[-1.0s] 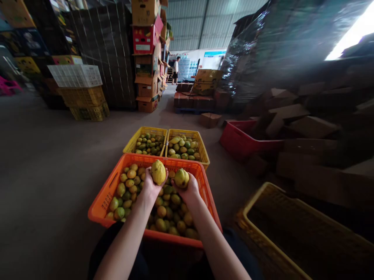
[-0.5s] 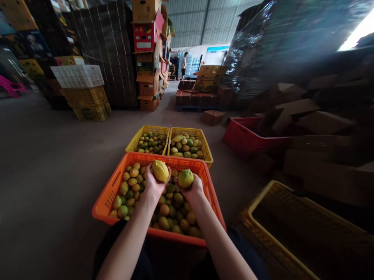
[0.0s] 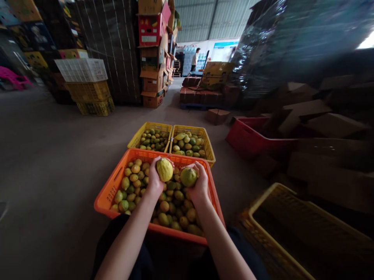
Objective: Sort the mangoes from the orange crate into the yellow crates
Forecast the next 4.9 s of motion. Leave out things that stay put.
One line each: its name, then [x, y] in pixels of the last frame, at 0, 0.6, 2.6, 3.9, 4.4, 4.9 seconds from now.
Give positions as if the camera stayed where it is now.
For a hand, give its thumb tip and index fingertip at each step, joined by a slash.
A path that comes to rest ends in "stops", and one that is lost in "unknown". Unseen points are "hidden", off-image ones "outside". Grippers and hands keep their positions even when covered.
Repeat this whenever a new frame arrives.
wrinkled yellow mango: [164, 169] [171, 173] [162, 166] [166, 157] [155, 162] [142, 160]
yellow-green mango with a dark spot: [189, 177] [188, 176] [184, 174] [187, 161] [179, 178] [157, 153]
left hand: [160, 157]/[167, 160] [166, 160]/[171, 163] [157, 160]/[166, 160] [165, 154]/[162, 148] [149, 155]/[157, 153] [137, 153]/[143, 153]
right hand: [194, 163]/[190, 168] [194, 163]/[188, 168] [186, 166]/[183, 166] [187, 164]/[191, 155] [180, 171]/[176, 172] [162, 150]/[158, 150]

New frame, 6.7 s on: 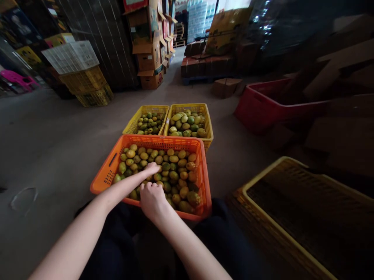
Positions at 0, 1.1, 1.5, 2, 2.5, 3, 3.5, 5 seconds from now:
greenish-yellow mango: hidden [171, 163] [175, 163] [180, 164] [179, 158] [169, 148] [159, 145] [157, 153]
pale yellow mango: hidden hidden hidden hidden [162, 162] [148, 147] [139, 144] [142, 150]
right hand: [145, 196]/[145, 188] [177, 168]/[182, 162] [170, 169]/[172, 159] [179, 170]/[180, 159] [178, 163]/[180, 150] [160, 151]/[169, 142] [162, 143]/[161, 138] [159, 146]/[156, 146]

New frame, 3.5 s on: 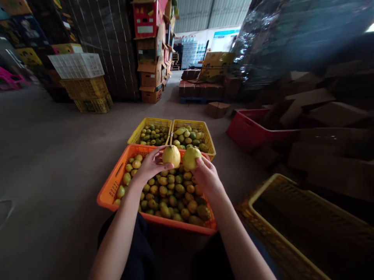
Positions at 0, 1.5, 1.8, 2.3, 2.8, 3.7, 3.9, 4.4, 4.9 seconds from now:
greenish-yellow mango: [192, 159] [184, 166] [188, 167] [186, 168] [186, 169] [186, 162] [188, 161] [185, 159] [182, 163]
pale yellow mango: [171, 156] [168, 162] [162, 159] [161, 158] [160, 161] [159, 152] [165, 158] [163, 155] [160, 153]
left hand: [174, 166]/[170, 148] [169, 155]/[173, 155] [160, 149]/[170, 154] [157, 149]/[160, 151] [156, 153]/[161, 150] [170, 159]/[160, 144] [175, 167]/[169, 149] [173, 162]/[165, 145] [158, 148]/[163, 148]
right hand: [197, 157]/[191, 152] [187, 159]/[183, 159] [187, 154]/[185, 159] [185, 157]/[185, 160] [187, 161]/[186, 163] [177, 166]/[185, 155] [177, 165]/[187, 153] [177, 165]/[189, 153] [184, 156]/[182, 158]

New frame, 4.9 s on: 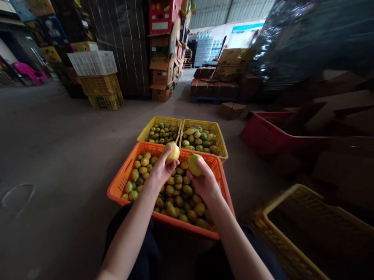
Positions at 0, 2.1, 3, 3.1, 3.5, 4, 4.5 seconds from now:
greenish-yellow mango: [196, 164] [180, 157] [178, 160] [176, 160] [171, 158] [179, 163] [177, 162]
pale yellow mango: [172, 152] [186, 171] [195, 165] [194, 164] [199, 165] [203, 167] [200, 168]
left hand: [170, 147]/[175, 148] [171, 147]/[181, 150] [166, 145]/[183, 153] [167, 147]/[179, 150] [167, 150]/[173, 151] [175, 151]/[181, 150] [173, 150]/[175, 153]
right hand: [198, 158]/[195, 159] [178, 176]/[184, 158] [188, 170]/[195, 154] [187, 171]/[194, 154] [202, 158]/[201, 160] [207, 156]/[201, 157] [205, 159]/[201, 159]

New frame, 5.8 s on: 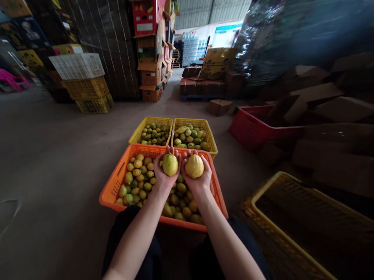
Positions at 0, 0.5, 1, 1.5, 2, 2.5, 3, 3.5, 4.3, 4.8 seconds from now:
greenish-yellow mango: [170, 164] [167, 166] [177, 182] [169, 153] hidden hidden hidden hidden hidden hidden
pale yellow mango: [194, 166] [192, 170] [204, 168] [218, 170] [181, 191] [185, 138] hidden hidden hidden hidden
large yellow mango: hidden hidden hidden hidden hidden hidden [132, 165] [138, 163] [184, 171] [210, 170]
left hand: [164, 155]/[167, 147] [162, 156]/[164, 148] [179, 174]/[184, 179] [154, 159]/[156, 160] [139, 158]/[143, 155] [130, 157]/[132, 154] [118, 161]/[122, 158] [144, 170]/[141, 164] [168, 152]/[169, 150] [166, 167]/[164, 164]
right hand: [199, 156]/[197, 151] [198, 159]/[195, 155] [209, 159]/[208, 153] [224, 161]/[221, 153] [179, 181]/[175, 181] [194, 144]/[190, 144] [207, 159]/[201, 152] [207, 162]/[203, 154] [191, 163]/[189, 164] [214, 159]/[214, 160]

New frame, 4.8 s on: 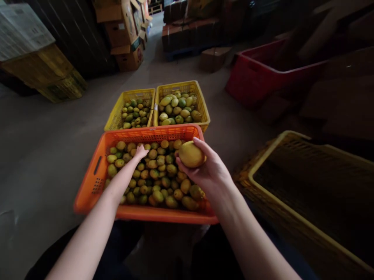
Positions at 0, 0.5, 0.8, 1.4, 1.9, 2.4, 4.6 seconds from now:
large yellow mango: [191, 154] [203, 146] [191, 150] [163, 149] [146, 154] [159, 156] [160, 154]
small green mango: hidden [149, 147] [146, 139] [135, 148] [117, 160] [122, 165] [126, 156]
left hand: [150, 151]/[148, 148] [149, 142]/[152, 145] [141, 140]/[147, 140] [133, 154]/[140, 141] [124, 175]/[116, 144] [132, 181]/[121, 148] [117, 148]/[127, 139]
right hand: [193, 139]/[195, 140] [205, 131]/[205, 133] [182, 149]/[190, 138] [140, 163]/[155, 141] [122, 176]/[131, 143] [138, 176]/[141, 143] [146, 147]/[150, 144]

